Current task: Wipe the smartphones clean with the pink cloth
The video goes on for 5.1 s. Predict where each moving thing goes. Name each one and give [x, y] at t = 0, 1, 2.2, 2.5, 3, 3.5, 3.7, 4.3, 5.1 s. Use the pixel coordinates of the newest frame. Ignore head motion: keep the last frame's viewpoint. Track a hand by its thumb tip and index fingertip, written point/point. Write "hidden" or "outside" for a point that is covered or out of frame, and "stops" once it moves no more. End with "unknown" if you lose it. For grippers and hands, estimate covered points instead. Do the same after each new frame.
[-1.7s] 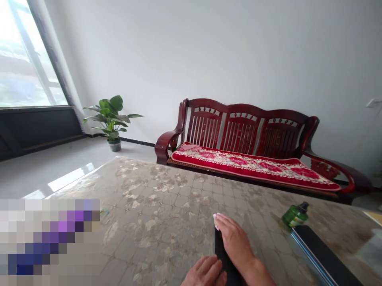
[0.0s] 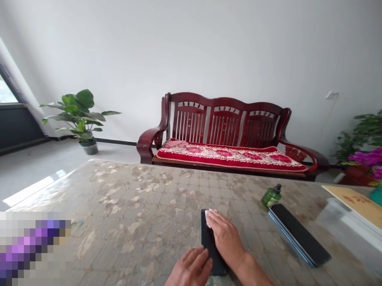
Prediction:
dark blue smartphone: [212, 240] [211, 240] [206, 233] [204, 231] [205, 231] [206, 227] [208, 227] [206, 228] [192, 231]
pink cloth: [209, 216] [213, 243] [210, 238] [214, 238] [217, 220] [221, 217] [202, 223] [221, 213] [204, 216]
left hand: [209, 268]/[211, 263] [203, 268]/[199, 260] unknown
right hand: [214, 226]/[203, 216] [220, 255]/[207, 240] [215, 255]/[207, 235] [216, 239]/[209, 232] [221, 227]/[211, 217] [224, 223]/[213, 214] [209, 234]/[199, 223] [226, 215]/[218, 210] [214, 224]/[203, 210]

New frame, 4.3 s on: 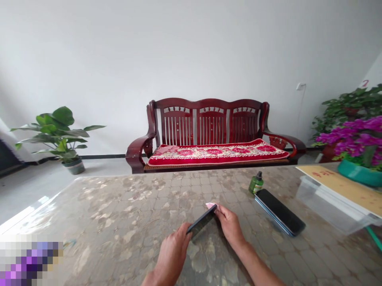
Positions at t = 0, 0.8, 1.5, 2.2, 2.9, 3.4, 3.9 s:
dark blue smartphone: [199, 222] [185, 227] [184, 226] [187, 225] [195, 224] stops
pink cloth: [211, 207] [191, 210] [196, 215] [190, 216] [205, 211] [208, 206] [209, 202]
left hand: [188, 234]/[193, 232] [185, 224]/[185, 227] [182, 223]/[182, 217] [188, 225]/[185, 225] [185, 230]/[189, 227] stops
right hand: [215, 207]/[209, 204] [201, 215]/[189, 205] [194, 216]/[191, 207] [194, 217]/[187, 220] [211, 216]/[199, 209] [215, 211]/[204, 203] [215, 206]/[209, 199]

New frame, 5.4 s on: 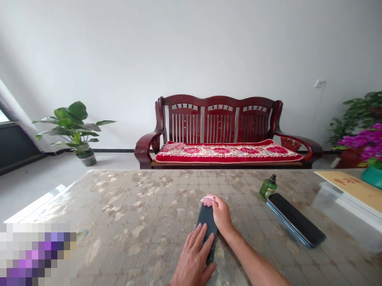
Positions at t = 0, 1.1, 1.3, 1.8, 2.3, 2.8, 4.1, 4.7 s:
pink cloth: [208, 201] [207, 222] [207, 208] [205, 211] [203, 222] [199, 227] [212, 225] [217, 228]
left hand: [206, 261]/[214, 235] [214, 267]/[212, 244] [206, 260]/[211, 255] [203, 262]/[210, 256] [202, 266]/[209, 257] [203, 266]/[210, 258] [203, 259]/[210, 262] [205, 235]/[222, 221]
right hand: [212, 200]/[207, 197] [214, 230]/[202, 219] [213, 216]/[199, 207] [212, 220]/[198, 212] [210, 229]/[196, 221] [205, 230]/[192, 222] [219, 231]/[208, 224] [225, 232]/[214, 227]

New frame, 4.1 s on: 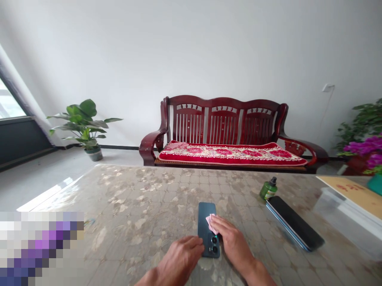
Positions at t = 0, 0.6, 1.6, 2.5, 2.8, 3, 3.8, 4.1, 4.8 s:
dark blue smartphone: [208, 229] [209, 229] [206, 231] [215, 243] [214, 242] [215, 243] [215, 235] [213, 233] [209, 231]
pink cloth: [211, 222] [216, 225] [225, 217] [214, 217] [213, 220] [213, 229] [214, 213] [221, 230] [216, 228]
left hand: [200, 253]/[207, 256] [204, 231]/[221, 219] [198, 253]/[200, 224] [211, 282]/[212, 251] [211, 268]/[212, 251] [215, 278]/[212, 251] [205, 262]/[213, 247] [198, 254]/[201, 234] [200, 258]/[208, 237]
right hand: [218, 229]/[207, 221] [223, 229]/[213, 224] [228, 217]/[225, 211] [220, 224]/[208, 214] [218, 228]/[207, 217] [219, 237]/[206, 224] [220, 226]/[209, 214] [232, 245]/[215, 226] [221, 245]/[209, 224]

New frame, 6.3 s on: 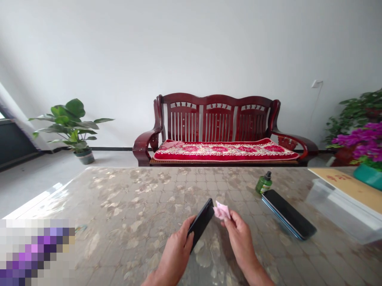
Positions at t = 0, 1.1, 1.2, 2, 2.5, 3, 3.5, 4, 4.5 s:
dark blue smartphone: [199, 225] [201, 227] [200, 228] [202, 225] [202, 226] [199, 224] [202, 224] [200, 223] [191, 226]
pink cloth: [221, 211] [208, 209] [203, 215] hidden hidden [196, 221] [213, 205] [215, 200] [191, 211]
left hand: [192, 233]/[198, 221] [193, 237]/[200, 233] [193, 237]/[200, 233] [188, 238]/[192, 233] [190, 234]/[192, 235] [190, 232]/[191, 235] [190, 233]/[189, 238] [189, 231]/[188, 236] [194, 228]/[194, 227]
right hand: [223, 214]/[218, 210] [213, 212]/[205, 205] [208, 220]/[201, 211] [197, 227]/[192, 222] [198, 226]/[190, 220] [203, 220]/[195, 216] [221, 205]/[213, 203] [219, 202]/[211, 200] [197, 215]/[187, 208]

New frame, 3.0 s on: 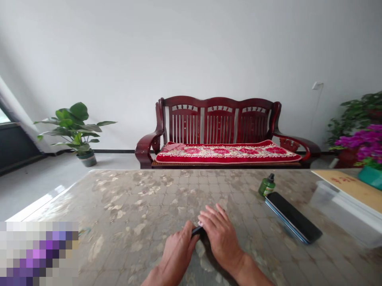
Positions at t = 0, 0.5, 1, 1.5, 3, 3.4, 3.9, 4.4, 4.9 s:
dark blue smartphone: [203, 227] [206, 226] [204, 226] [195, 229] [199, 223] [202, 228] [203, 229] [203, 230] [205, 232]
pink cloth: [201, 223] [217, 208] [218, 203] [195, 214] [210, 222] [211, 228] [212, 229] [212, 223] [216, 223]
left hand: [194, 235]/[194, 238] [194, 235]/[193, 241] [193, 234]/[192, 239] [198, 231]/[198, 230] [192, 225]/[186, 211] [196, 236]/[197, 224] [193, 252]/[199, 220] [203, 255]/[201, 222] [205, 257]/[203, 223]
right hand: [207, 223]/[199, 219] [225, 208]/[217, 205] [223, 204]/[215, 203] [201, 218]/[192, 211] [214, 225]/[208, 219] [218, 233]/[209, 227] [217, 235]/[209, 227] [215, 228]/[211, 222] [218, 229]/[216, 221]

